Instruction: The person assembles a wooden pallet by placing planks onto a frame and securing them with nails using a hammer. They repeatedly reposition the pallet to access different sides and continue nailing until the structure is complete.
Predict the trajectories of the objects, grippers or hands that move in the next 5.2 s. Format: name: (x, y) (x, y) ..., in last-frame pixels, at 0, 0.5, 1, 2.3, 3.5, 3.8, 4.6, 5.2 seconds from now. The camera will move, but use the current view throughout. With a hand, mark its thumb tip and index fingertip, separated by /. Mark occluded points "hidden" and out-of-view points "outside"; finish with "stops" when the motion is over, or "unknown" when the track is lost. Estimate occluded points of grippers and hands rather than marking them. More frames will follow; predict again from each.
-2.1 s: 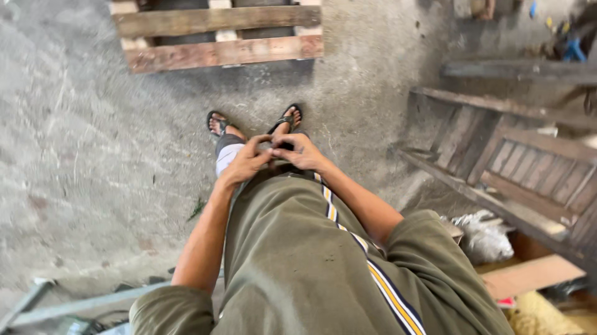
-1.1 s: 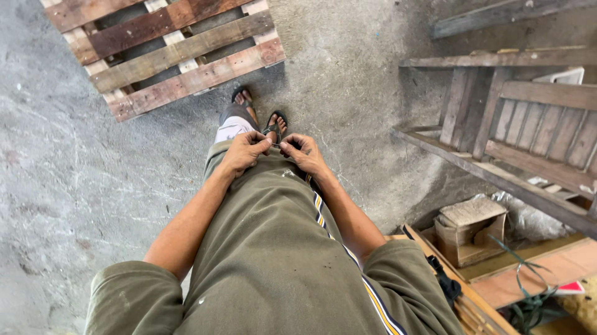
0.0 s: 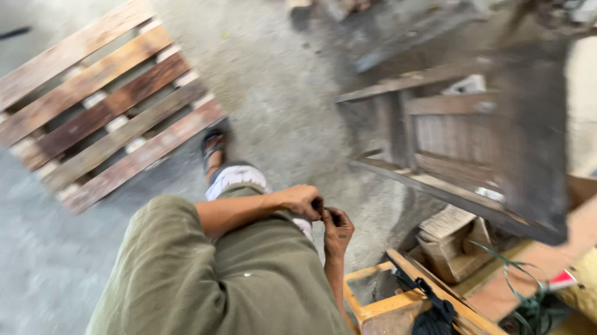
handful of nails: (321, 210) (414, 254) (522, 220) outside outside outside outside outside
left hand: (317, 219)/(319, 213) (423, 254)/(419, 257) (529, 228)/(521, 226) outside outside outside outside outside
right hand: (327, 211)/(328, 208) (440, 265)/(436, 260) (551, 243)/(546, 240) outside outside outside outside outside

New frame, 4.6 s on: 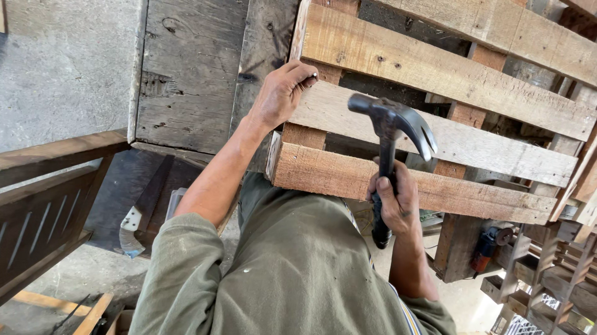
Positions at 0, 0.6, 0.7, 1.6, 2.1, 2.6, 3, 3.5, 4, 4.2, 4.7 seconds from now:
claw hammer with black handle: (387, 154) (399, 132) (384, 126) (378, 158) (365, 158) (363, 155) (368, 159) (367, 160) (366, 160) (365, 159) (395, 143)
single steel nail: (313, 76) (318, 82) (317, 82) (314, 90) stops
left hand: (315, 80)/(317, 74) (317, 88)/(319, 82) (317, 87)/(319, 81) (299, 103)/(301, 95) (294, 103)/(292, 74) (293, 104)/(294, 76) (296, 107)/(297, 78) (297, 108)/(296, 83) (296, 107)/(297, 80) (295, 107)/(290, 84) (297, 106)/(288, 96)
right hand: (381, 177)/(378, 159) (382, 158)/(400, 118) (369, 154)/(385, 116) (373, 174)/(386, 150) (359, 176)/(378, 154) (359, 177)/(376, 153) (361, 175)/(376, 152) (362, 176)/(375, 153) (361, 176)/(377, 152) (362, 176)/(376, 151) (369, 171)/(383, 144)

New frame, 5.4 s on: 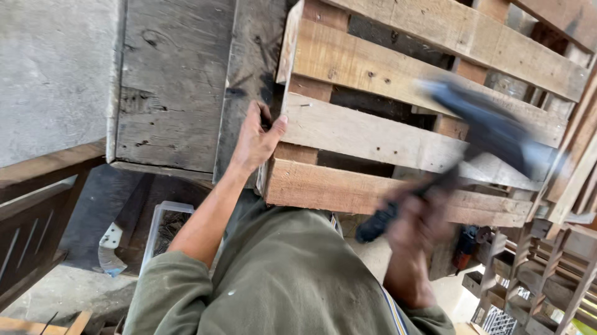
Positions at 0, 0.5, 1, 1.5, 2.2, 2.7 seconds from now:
claw hammer with black handle: (457, 167) (488, 245) (486, 235) (387, 153) (337, 151) (334, 153)
handful of nails: hidden hidden hidden hidden (239, 114) (257, 60)
left hand: (286, 117)/(268, 118) (284, 115)/(266, 118) (285, 117)/(265, 121) (287, 118)/(267, 120) (239, 99)/(240, 93) (260, 59)/(253, 37)
right hand: (409, 204)/(421, 187) (408, 207)/(408, 189) (419, 216)/(414, 195) (371, 183)/(374, 167) (332, 170)/(346, 139) (329, 171)/(340, 142)

